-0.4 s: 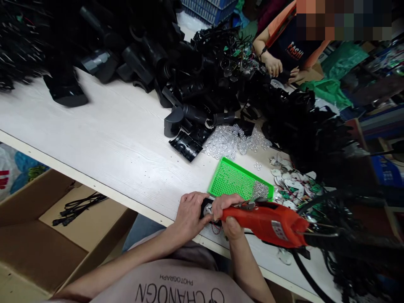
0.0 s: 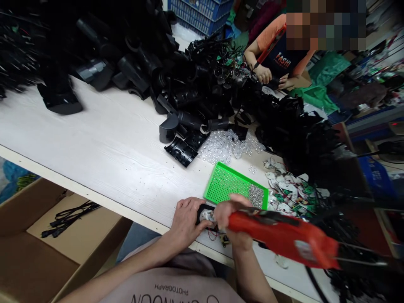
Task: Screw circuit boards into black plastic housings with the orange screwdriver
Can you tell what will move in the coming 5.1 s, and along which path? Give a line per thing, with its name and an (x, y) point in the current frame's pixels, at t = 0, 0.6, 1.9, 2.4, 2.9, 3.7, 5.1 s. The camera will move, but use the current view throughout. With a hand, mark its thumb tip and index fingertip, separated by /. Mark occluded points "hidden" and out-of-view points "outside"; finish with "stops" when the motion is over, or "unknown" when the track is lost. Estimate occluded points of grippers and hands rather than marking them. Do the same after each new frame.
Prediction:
orange electric screwdriver: (281, 236) (253, 174) (257, 230) (282, 237) (254, 170) (293, 241) hidden
right hand: (251, 218)/(238, 190) (232, 175)/(228, 165) (220, 229)/(215, 216) (247, 232)/(230, 196) (234, 171)/(230, 162) (269, 244)/(257, 204) unknown

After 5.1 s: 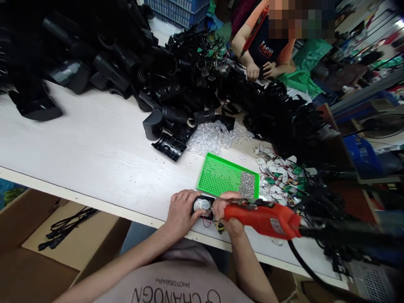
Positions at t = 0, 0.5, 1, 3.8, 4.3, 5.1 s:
white circuit board with black power cord: (201, 205) (206, 208) (206, 209) (47, 211) hidden hidden
left hand: (205, 209)/(201, 194) (206, 210)/(210, 200) (205, 211)/(210, 201) (55, 204)/(54, 199) unknown

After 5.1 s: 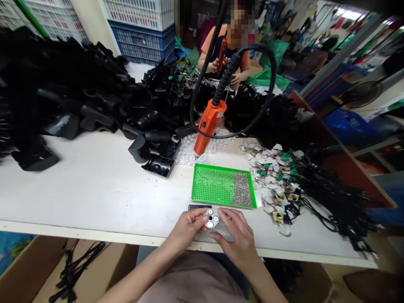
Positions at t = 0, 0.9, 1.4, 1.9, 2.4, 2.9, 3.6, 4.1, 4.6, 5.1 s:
clear four-lens plate: (211, 219) (201, 213) (203, 212) (203, 212) (203, 212) (203, 212) (203, 212) (203, 212) hidden hidden
white circuit board with black power cord: hidden hidden hidden (287, 220) (318, 227) (307, 245) (236, 209) (219, 222) (204, 217) (204, 219)
left hand: (213, 215)/(217, 210) (195, 222)/(194, 203) unknown
right hand: (214, 229)/(214, 213) (199, 237)/(200, 220) (324, 206)/(324, 211) (362, 222)/(352, 209) outside outside (239, 231)/(237, 207) (227, 226)/(223, 225) (207, 225)/(206, 224) (208, 231)/(205, 227)

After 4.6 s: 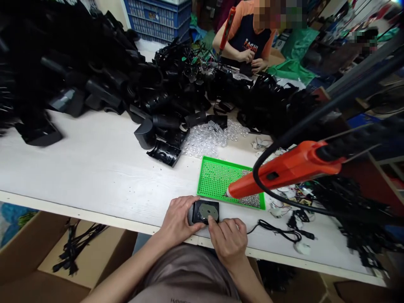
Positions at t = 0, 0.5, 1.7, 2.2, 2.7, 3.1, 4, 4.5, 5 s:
orange electric screwdriver: (281, 171) (281, 171) (281, 171) (281, 171) (281, 171) (281, 171) (281, 171) (281, 171) (305, 164)
small round silver disc: hidden hidden (220, 241) (218, 243) (223, 271) (224, 212) (210, 212) stops
left hand: (200, 223)/(200, 199) (200, 223)/(200, 201) (200, 210)/(201, 199) (200, 210)/(200, 198) (200, 210)/(201, 199) (200, 212)/(202, 200) (199, 211)/(202, 199) (195, 210)/(199, 197) (210, 214)/(211, 206)
right hand: (211, 222)/(209, 220) (211, 228)/(208, 223) (253, 221)/(247, 217) (223, 245)/(227, 246) (220, 281)/(211, 282) (230, 213)/(222, 206) (204, 215)/(211, 211) (238, 187)/(253, 160) unknown

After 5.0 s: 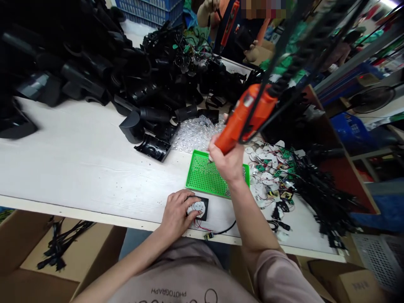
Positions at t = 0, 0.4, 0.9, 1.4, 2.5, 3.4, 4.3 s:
orange electric screwdriver: (284, 157) (306, 154) (225, 149) (229, 148) (250, 205) (255, 194) (238, 202)

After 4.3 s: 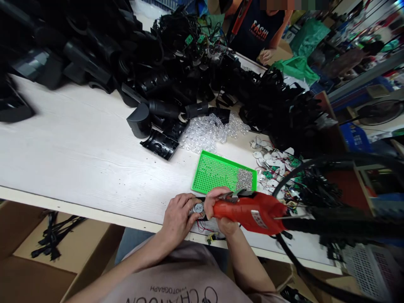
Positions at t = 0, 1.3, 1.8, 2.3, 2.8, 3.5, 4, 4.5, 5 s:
orange electric screwdriver: (249, 212) (269, 224) (270, 226) (262, 229) (256, 196) (251, 161) (297, 174) (244, 213) (244, 186)
right hand: (226, 219)/(209, 194) (246, 234)/(227, 194) (244, 236)/(231, 197) (230, 230)/(214, 204) unknown

